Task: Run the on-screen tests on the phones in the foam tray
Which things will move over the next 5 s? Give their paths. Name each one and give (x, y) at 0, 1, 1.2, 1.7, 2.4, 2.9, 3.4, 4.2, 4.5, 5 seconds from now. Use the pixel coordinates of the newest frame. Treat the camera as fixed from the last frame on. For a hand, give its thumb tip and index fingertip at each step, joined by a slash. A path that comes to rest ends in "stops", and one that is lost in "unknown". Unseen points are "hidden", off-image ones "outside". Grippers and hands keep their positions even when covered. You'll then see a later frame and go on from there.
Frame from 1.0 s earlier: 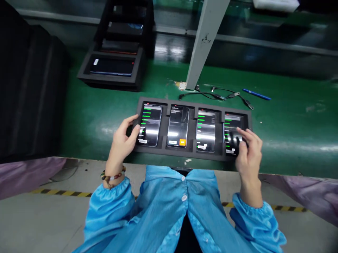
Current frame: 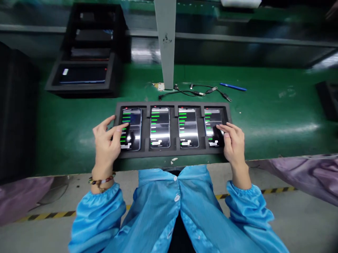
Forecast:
black foam tray with four phones: (174, 129) (174, 129) (174, 129) (174, 129) (257, 135) (303, 120) (299, 109) stops
black foam tray with four phones: (90, 48) (90, 48) (90, 48) (90, 48) (90, 48) (90, 48) (87, 48) (149, 127) (179, 140) (179, 139)
left hand: (120, 128)/(127, 125) (116, 131)/(120, 122) (121, 137)/(117, 124) (115, 128)/(115, 123) (217, 144)/(215, 150) (224, 146)/(224, 149) (51, 76)/(46, 79) (94, 164)/(107, 163) (125, 137)/(121, 126) (144, 135)/(140, 122)
right hand: (226, 134)/(219, 127) (185, 148)/(173, 139) (178, 145)/(167, 137) (241, 136)/(234, 136) (306, 161)/(285, 156) (313, 171)/(293, 166) (259, 146)/(260, 141) (202, 143)/(205, 134) (233, 137)/(236, 129) (216, 137)/(220, 129)

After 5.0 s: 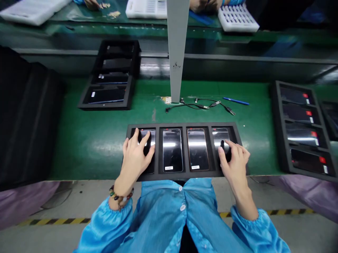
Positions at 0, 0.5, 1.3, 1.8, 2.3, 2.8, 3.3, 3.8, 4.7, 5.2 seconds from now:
left hand: (151, 145)/(148, 133) (151, 145)/(147, 133) (179, 144)/(176, 128) (177, 144)/(179, 131) (170, 143)/(167, 130) (151, 155)/(147, 140) (150, 155)/(148, 138) (152, 150)/(150, 135) (176, 158)/(178, 141) (183, 156)/(185, 140)
right hand: (220, 149)/(224, 141) (223, 150)/(225, 146) (206, 155)/(203, 147) (205, 155)/(202, 148) (225, 153)/(222, 144) (224, 155)/(226, 144) (217, 154)/(225, 140) (220, 151)/(232, 134) (192, 157)/(198, 139) (192, 154)/(198, 136)

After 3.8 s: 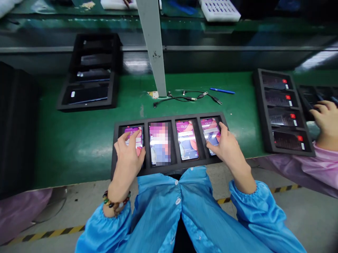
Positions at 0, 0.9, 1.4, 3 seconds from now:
left hand: (142, 146)/(139, 131) (167, 152)/(167, 135) (173, 149)/(174, 133) unknown
right hand: (209, 141)/(220, 123) (183, 149)/(187, 131) (182, 146)/(187, 128) unknown

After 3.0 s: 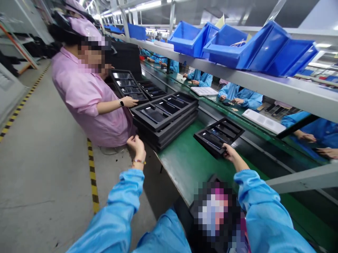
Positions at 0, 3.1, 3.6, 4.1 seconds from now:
stack of black foam phone trays: (166, 118) hidden (220, 132) (234, 129)

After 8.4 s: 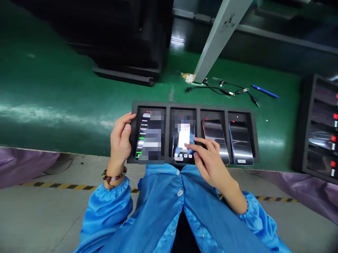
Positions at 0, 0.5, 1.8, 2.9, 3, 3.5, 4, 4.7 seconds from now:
left hand: (128, 125)/(135, 116) (129, 125)/(135, 116) (160, 139)/(157, 122) (137, 128)/(135, 123) (138, 127)/(137, 121) (139, 128)/(141, 122) (138, 136)/(140, 131) (137, 127)/(138, 120)
right hand: (197, 155)/(185, 145) (196, 153)/(186, 141) (238, 147)/(248, 135) (208, 145)/(221, 131) (206, 144)/(220, 131) (223, 149)/(232, 136) (253, 153)/(250, 140) (265, 137)/(259, 124)

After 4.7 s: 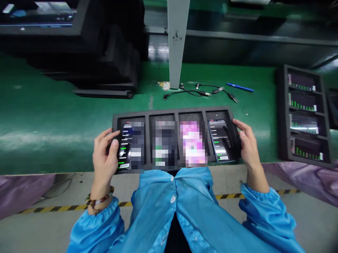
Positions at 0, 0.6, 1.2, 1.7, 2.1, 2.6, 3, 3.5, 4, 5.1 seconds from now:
left hand: (115, 140)/(119, 133) (119, 140)/(126, 137) (116, 140)/(123, 133) (116, 140)/(123, 133) (115, 140)/(123, 133) (114, 140)/(123, 135) (113, 141)/(123, 136) (115, 142)/(127, 138) (114, 142)/(125, 137) (116, 137)/(121, 125)
right hand: (241, 131)/(235, 120) (231, 144)/(220, 137) (233, 143)/(223, 136) (235, 141)/(224, 133) (227, 141)/(217, 133) (204, 154)/(194, 147) (192, 141)/(184, 130) (173, 157)/(163, 151) (172, 141)/(164, 133) (198, 100)/(195, 99)

